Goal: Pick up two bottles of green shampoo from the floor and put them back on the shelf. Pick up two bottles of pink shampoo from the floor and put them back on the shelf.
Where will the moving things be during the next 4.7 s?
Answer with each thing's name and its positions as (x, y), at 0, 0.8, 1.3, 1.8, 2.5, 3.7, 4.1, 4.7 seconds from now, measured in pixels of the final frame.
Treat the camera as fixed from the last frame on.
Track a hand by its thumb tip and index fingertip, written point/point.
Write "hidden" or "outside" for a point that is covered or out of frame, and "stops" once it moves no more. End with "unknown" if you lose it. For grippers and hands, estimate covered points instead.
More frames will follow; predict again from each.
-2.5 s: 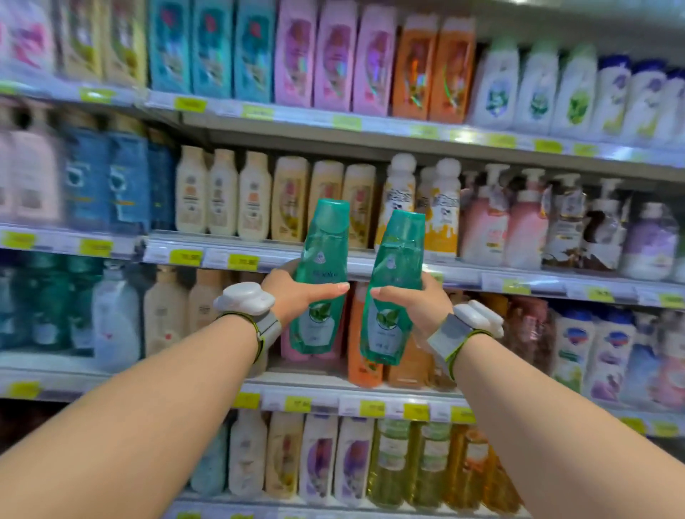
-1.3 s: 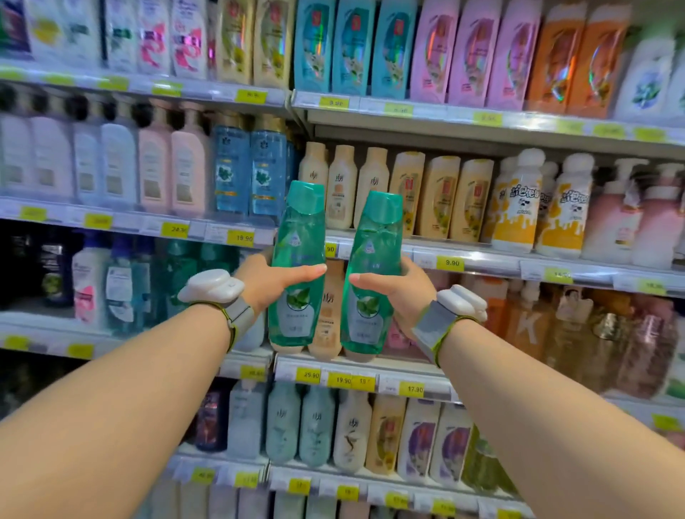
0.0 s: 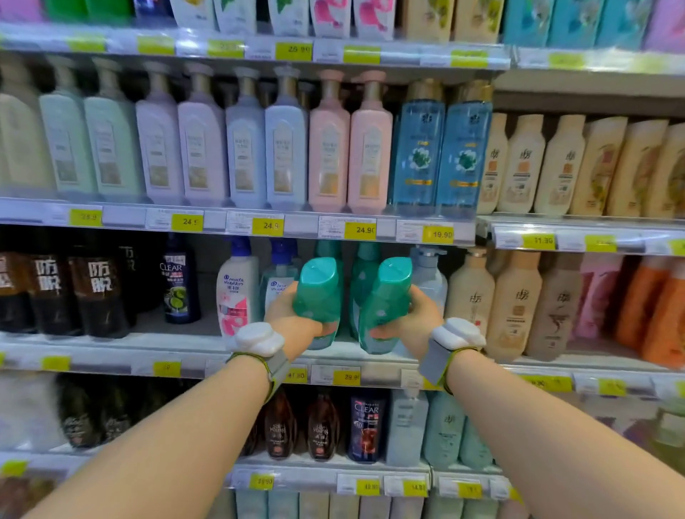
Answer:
green shampoo bottle: (318, 300) (333, 301) (328, 300) (328, 300) (326, 300) (331, 291) (331, 291) hidden
green shampoo bottle: (386, 304) (373, 303) stops
left hand: (336, 328)/(323, 296) (353, 288)/(330, 272) (344, 271)/(327, 264) (346, 263)/(323, 257) (339, 254)/(316, 257) (365, 336)/(348, 296) (520, 441)/(497, 378) outside
right hand: (370, 333)/(383, 294) (352, 304)/(378, 283) (356, 261)/(390, 256) (353, 254)/(381, 265) (357, 252)/(380, 267) (395, 341)/(429, 301) (545, 453)/(576, 401) outside

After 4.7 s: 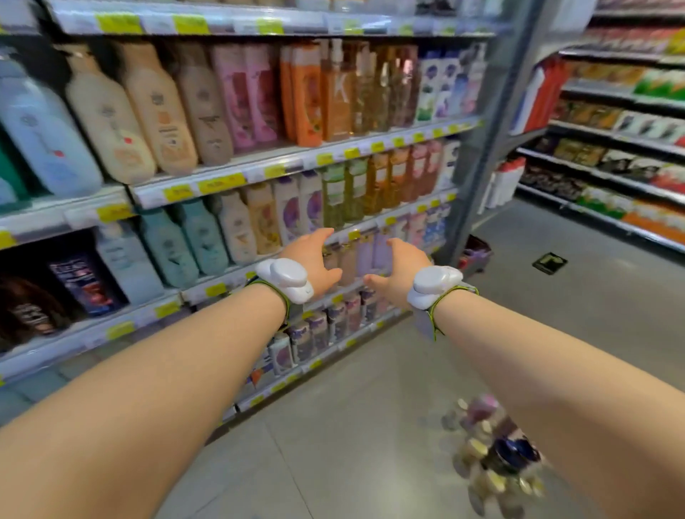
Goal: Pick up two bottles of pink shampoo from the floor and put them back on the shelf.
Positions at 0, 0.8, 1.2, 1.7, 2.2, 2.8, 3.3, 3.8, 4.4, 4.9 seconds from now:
pink shampoo bottle: (478, 412) (478, 412) (478, 412) (478, 412) (478, 412) (478, 412) (478, 412) (486, 413) (471, 387) (459, 380)
pink shampoo bottle: hidden (512, 425) (512, 425) (512, 425) (512, 425) (512, 425) (512, 425) (511, 420) (490, 402) (476, 396)
left hand: (348, 265)/(337, 222) (482, 267)/(486, 238) (514, 282)/(524, 261) (553, 301)/(560, 286) (538, 330)/(543, 319) (506, 381)/(508, 373) (495, 401)/(496, 393) (491, 405)/(494, 402) (480, 381)/(478, 380) (466, 375)/(468, 371)
right hand: (366, 275)/(392, 248) (512, 280)/(542, 275) (556, 306)/(591, 310) (598, 334)/(631, 346) (571, 357)/(594, 375) (526, 398)/(540, 414) (509, 410)/(527, 418) (510, 416)/(524, 418) (496, 396)/(498, 395) (475, 389)/(490, 385)

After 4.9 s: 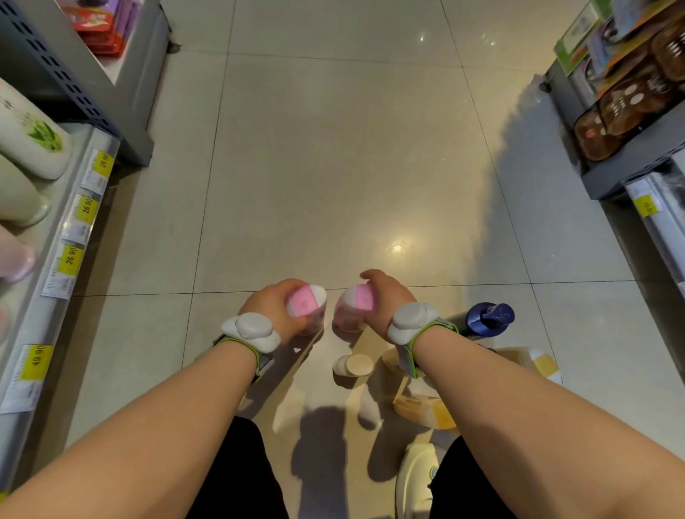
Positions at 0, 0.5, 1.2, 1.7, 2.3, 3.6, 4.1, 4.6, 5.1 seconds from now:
pink shampoo bottle: (306, 307) (304, 310) (315, 304) (309, 252) (315, 249) hidden hidden hidden hidden
pink shampoo bottle: (354, 308) (361, 308) (361, 288) (367, 243) (380, 241) hidden hidden hidden hidden
left hand: (317, 307)/(312, 290) (308, 327)/(301, 294) (331, 307)/(314, 290) (323, 210)/(315, 224) (354, 191)/(340, 209) unknown
right hand: (352, 313)/(363, 272) (360, 323)/(365, 296) (358, 297)/(364, 276) (362, 211)/(362, 218) (361, 224)/(363, 220) unknown

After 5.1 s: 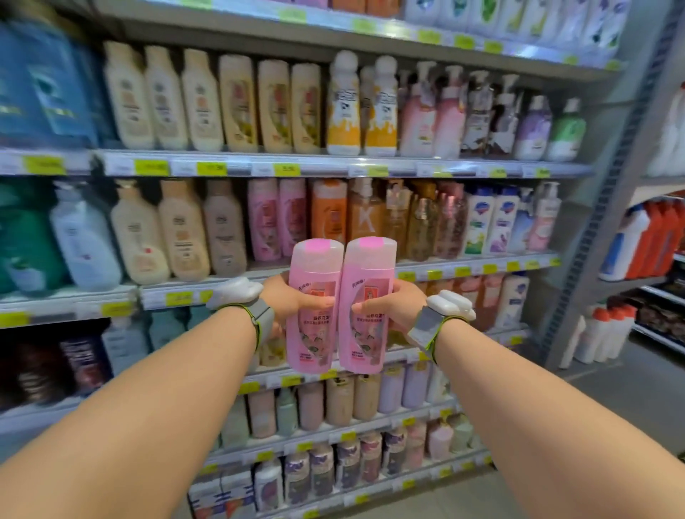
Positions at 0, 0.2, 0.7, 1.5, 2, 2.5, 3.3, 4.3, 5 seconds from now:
pink shampoo bottle: (314, 306) (247, 301) (127, 276) (213, 248) (221, 246) (223, 245) (228, 248) (298, 221) (300, 219)
pink shampoo bottle: (366, 305) (309, 297) (221, 277) (267, 248) (261, 232) (261, 221) (263, 226) stops
left hand: (340, 301)/(318, 289) (273, 297)/(254, 286) (180, 279)/(165, 260) (233, 252)/(221, 234) (233, 249)/(221, 234) (233, 247)/(222, 236) (236, 249)/(225, 241) (296, 221)/(281, 197) (290, 210)/(286, 178)
right hand: (344, 315)/(347, 299) (279, 306)/(293, 291) (217, 293)/(218, 269) (255, 246)/(258, 237) (246, 225)/(254, 225) (250, 216)/(261, 216) (252, 226)/(263, 223) (291, 208)/(297, 189) (298, 209)/(307, 186)

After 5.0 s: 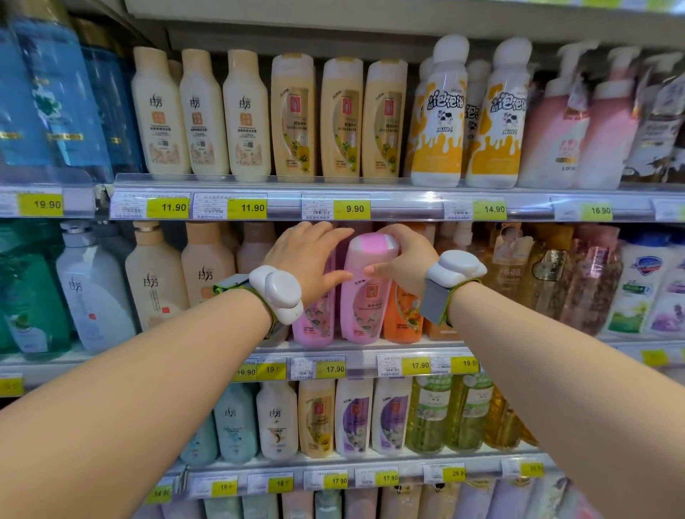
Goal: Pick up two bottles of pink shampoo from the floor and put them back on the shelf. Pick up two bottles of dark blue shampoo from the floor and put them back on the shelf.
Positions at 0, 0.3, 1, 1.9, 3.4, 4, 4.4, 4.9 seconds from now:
left hand: (352, 269)/(349, 221) (342, 257)/(341, 226) (337, 268)/(315, 250) (335, 272)/(315, 249) outside/(378, 471) unknown
right hand: (364, 267)/(377, 231) (357, 253)/(367, 220) (348, 231)/(350, 228) (348, 237)/(346, 231) outside/(505, 504) unknown

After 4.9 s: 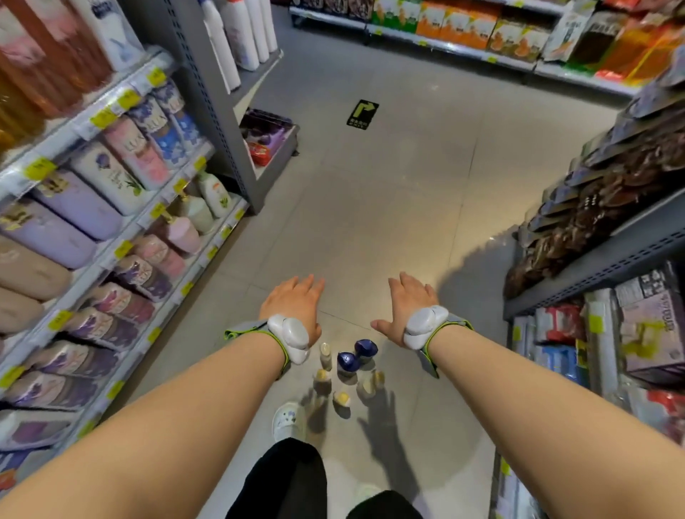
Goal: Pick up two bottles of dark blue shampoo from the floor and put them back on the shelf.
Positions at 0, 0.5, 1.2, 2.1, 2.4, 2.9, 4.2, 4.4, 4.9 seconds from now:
dark blue CLEAR pump shampoo bottle: (348, 365) (348, 365) (348, 365) (343, 366) (339, 354) (336, 350) (335, 346) (332, 345) (324, 336)
dark blue CLEAR pump shampoo bottle: (365, 352) (365, 352) (365, 352) (365, 352) (365, 352) (365, 352) (362, 351) (362, 344) (366, 330)
left hand: (319, 317)/(321, 270) (326, 348)/(331, 316) (328, 371)/(325, 342) (333, 367)/(323, 338) (340, 371)/(330, 336) (344, 366)/(337, 343) (344, 362)/(335, 341) (343, 361)/(334, 342) (338, 347)/(329, 333)
right hand: (370, 317)/(393, 273) (358, 344)/(376, 318) (348, 371)/(354, 365) (341, 357)/(348, 353) (338, 347)/(341, 340) (339, 346)/(339, 327) (358, 355)/(368, 335) (358, 349)/(367, 328) (365, 321)/(370, 307)

